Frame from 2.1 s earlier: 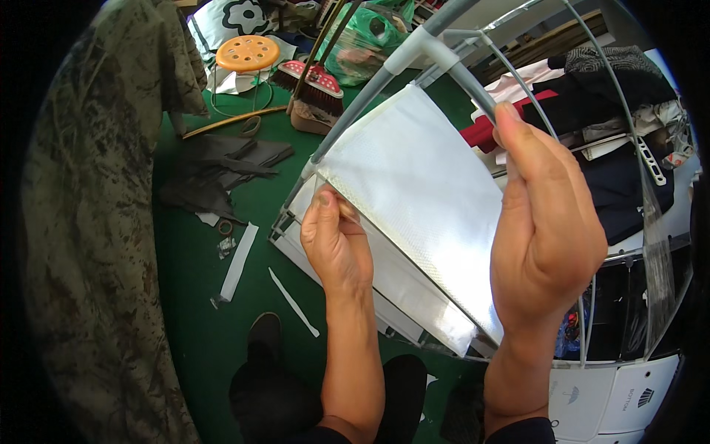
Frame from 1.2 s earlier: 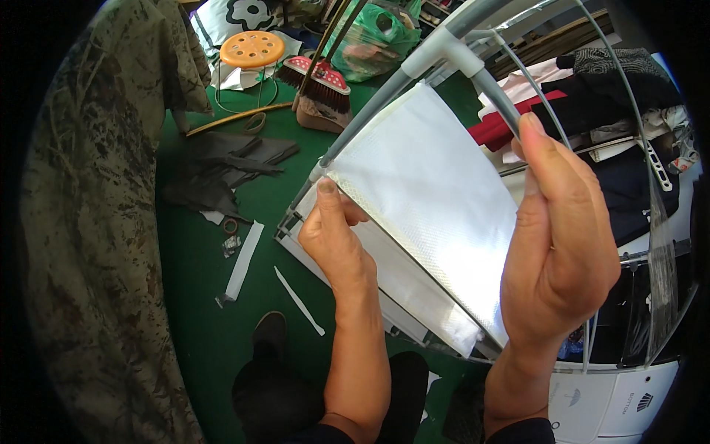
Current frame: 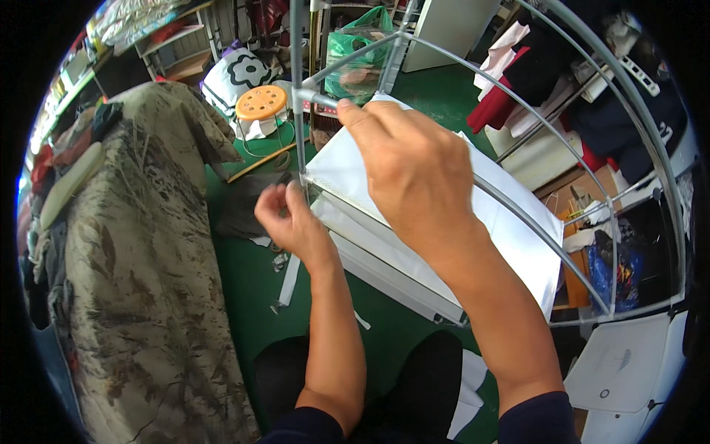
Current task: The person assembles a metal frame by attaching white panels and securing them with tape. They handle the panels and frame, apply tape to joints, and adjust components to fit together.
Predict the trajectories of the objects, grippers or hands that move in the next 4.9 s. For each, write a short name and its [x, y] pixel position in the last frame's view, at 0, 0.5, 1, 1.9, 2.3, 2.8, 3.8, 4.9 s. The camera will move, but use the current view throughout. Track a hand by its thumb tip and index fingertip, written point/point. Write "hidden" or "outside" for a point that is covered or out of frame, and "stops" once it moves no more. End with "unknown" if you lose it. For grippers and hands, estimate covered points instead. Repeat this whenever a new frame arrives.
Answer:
metal tube rack with white shelves: [444, 200] [479, 217] [486, 237] [472, 221] [474, 223] [493, 235] [496, 237] [489, 228]
left hand: [288, 185]/[278, 186] [354, 201]/[353, 212] [322, 179]/[325, 196] [354, 195]/[352, 215] [351, 195]/[352, 212] [372, 208]/[370, 225] [376, 212]/[375, 228] [406, 231]/[404, 245]
right hand: [373, 136]/[358, 110] [360, 141]/[362, 123] [362, 146]/[361, 123] [413, 234]/[395, 245] [415, 235]/[392, 248] [487, 281]/[468, 288] [527, 307]/[511, 312] [521, 312]/[509, 314]

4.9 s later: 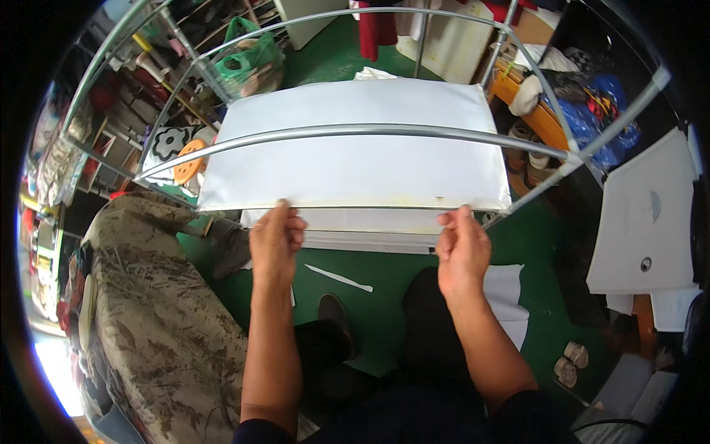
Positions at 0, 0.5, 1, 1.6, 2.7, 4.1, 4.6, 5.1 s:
metal tube rack with white shelves: [357, 147] [335, 147] [329, 148] [317, 152] [315, 151] [335, 147] [343, 147] [358, 149]
left hand: [283, 201]/[294, 212] [320, 198]/[336, 211] [322, 197]/[333, 210] [293, 198]/[306, 208] [206, 207]/[213, 200] [314, 192]/[319, 194] [256, 195]/[260, 199] [216, 199]/[219, 201]
right hand: [462, 208]/[449, 218] [413, 197]/[408, 212] [416, 195]/[405, 204] [409, 197]/[400, 206] [411, 201]/[404, 207] [373, 209]/[366, 220] [349, 208]/[356, 205] [458, 207]/[464, 215]

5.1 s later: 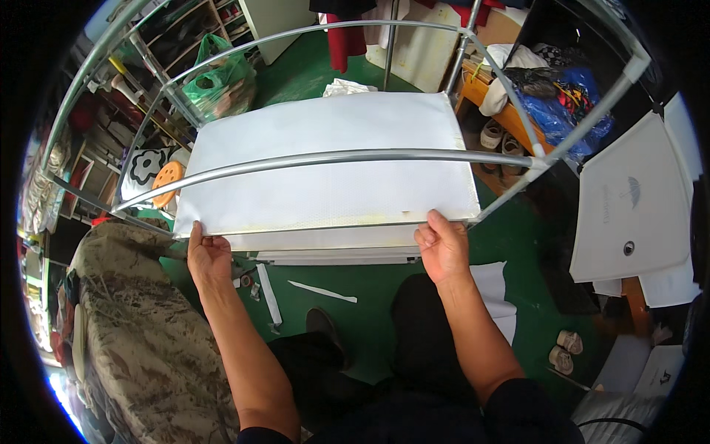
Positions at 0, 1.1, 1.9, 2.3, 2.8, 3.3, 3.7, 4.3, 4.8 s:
metal tube rack with white shelves: [330, 164] [333, 159] [326, 162] [305, 164] [292, 167] [291, 168] [294, 168] [291, 172] [300, 171]
left hand: [195, 222]/[199, 224] [186, 224]/[192, 221] [183, 229]/[189, 224] [182, 229]/[189, 227] [238, 212]/[240, 215] [308, 211]/[314, 214] [289, 211]/[294, 215] [189, 231]/[191, 232] [287, 218]/[290, 222]
right hand: [431, 214]/[439, 222] [477, 210]/[467, 218] [476, 208]/[468, 217] [481, 211]/[471, 211] [426, 209]/[421, 221] [352, 206]/[356, 204] [360, 205]/[369, 198] [444, 197]/[445, 199] [325, 211]/[333, 212]

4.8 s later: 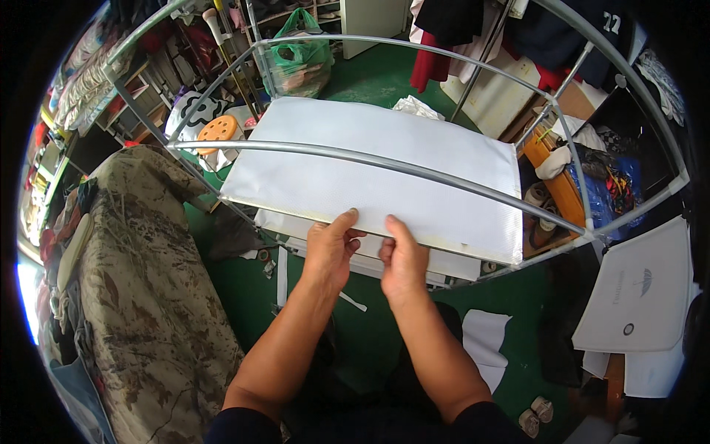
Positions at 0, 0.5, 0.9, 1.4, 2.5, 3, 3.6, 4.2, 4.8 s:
metal tube rack with white shelves: [379, 172] [385, 171] [384, 165] [402, 162] [409, 159] [413, 151] [415, 176] [400, 173] [394, 192]
left hand: [352, 211]/[352, 216] [267, 189]/[270, 191] [275, 173]/[280, 173] [357, 171]/[356, 181] [318, 169]/[327, 167] [237, 180]/[257, 174] [258, 189]/[269, 176] [261, 171]/[269, 162] [237, 189]/[244, 181]
right hand: [391, 217]/[396, 220] [488, 274]/[483, 286] [501, 276]/[516, 259] [422, 322]/[444, 300] [470, 279]/[486, 260] [420, 305]/[438, 278] [426, 257]/[421, 254] [515, 185]/[509, 189] [514, 216]/[508, 215]

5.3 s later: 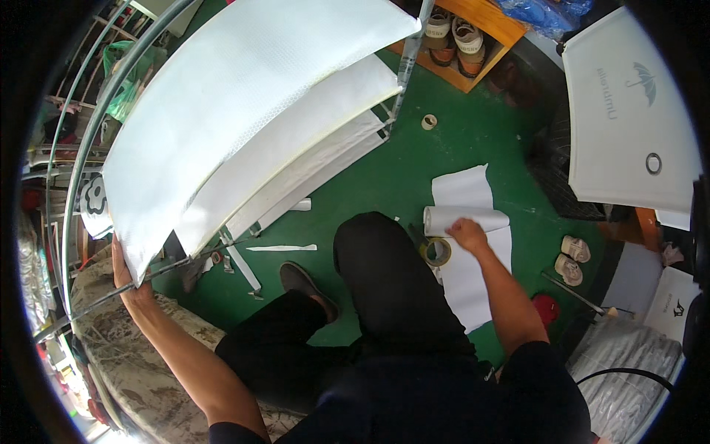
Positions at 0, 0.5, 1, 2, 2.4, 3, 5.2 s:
dark flat blade: [415, 234] [415, 234] [415, 234] [414, 211] [340, 111] stops
yellowish roll of clear tape: [436, 251] [438, 251] [436, 252] [430, 253] [430, 252] [431, 251] [335, 234]
left hand: [117, 243]/[122, 228] [125, 268]/[132, 261] [146, 273]/[148, 263] [162, 288]/[166, 282] [224, 261]/[214, 240] [259, 202]/[238, 163] [351, 260]/[343, 233]
right hand: [447, 229]/[457, 228] [444, 255]/[452, 251] [445, 245]/[453, 237] [421, 225]/[421, 232] [355, 128]/[353, 138] [428, 253]/[434, 241] [380, 245]/[381, 241]

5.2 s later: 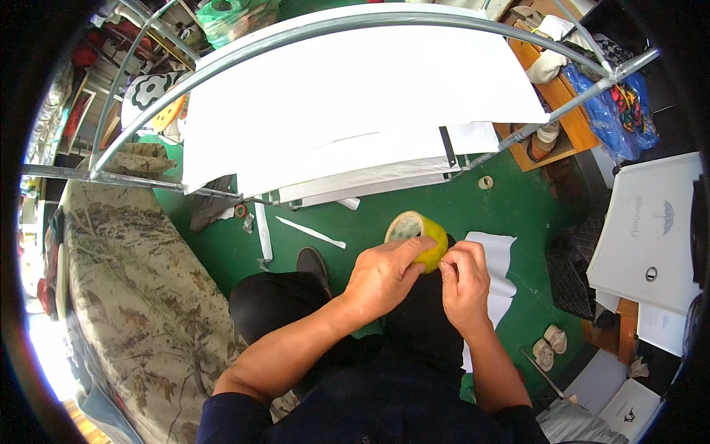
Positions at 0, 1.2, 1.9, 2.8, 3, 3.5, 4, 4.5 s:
yellowish roll of clear tape: [416, 240] [425, 247] [445, 253] [441, 265] [435, 265] [407, 270] [422, 289] [403, 271]
left hand: [421, 266]/[430, 241] [421, 265]/[426, 240] [448, 274]/[451, 240] [443, 263]/[446, 250] [441, 258]/[444, 250] [410, 288]/[416, 279] [426, 288]/[422, 281] [414, 229]/[417, 234]
right hand: [445, 263]/[449, 260] [444, 266]/[449, 264] [474, 260]/[480, 257] [486, 254]/[491, 251] [486, 248]/[490, 244] [477, 294]/[482, 290] [513, 293]/[514, 275] [474, 229]/[471, 224]

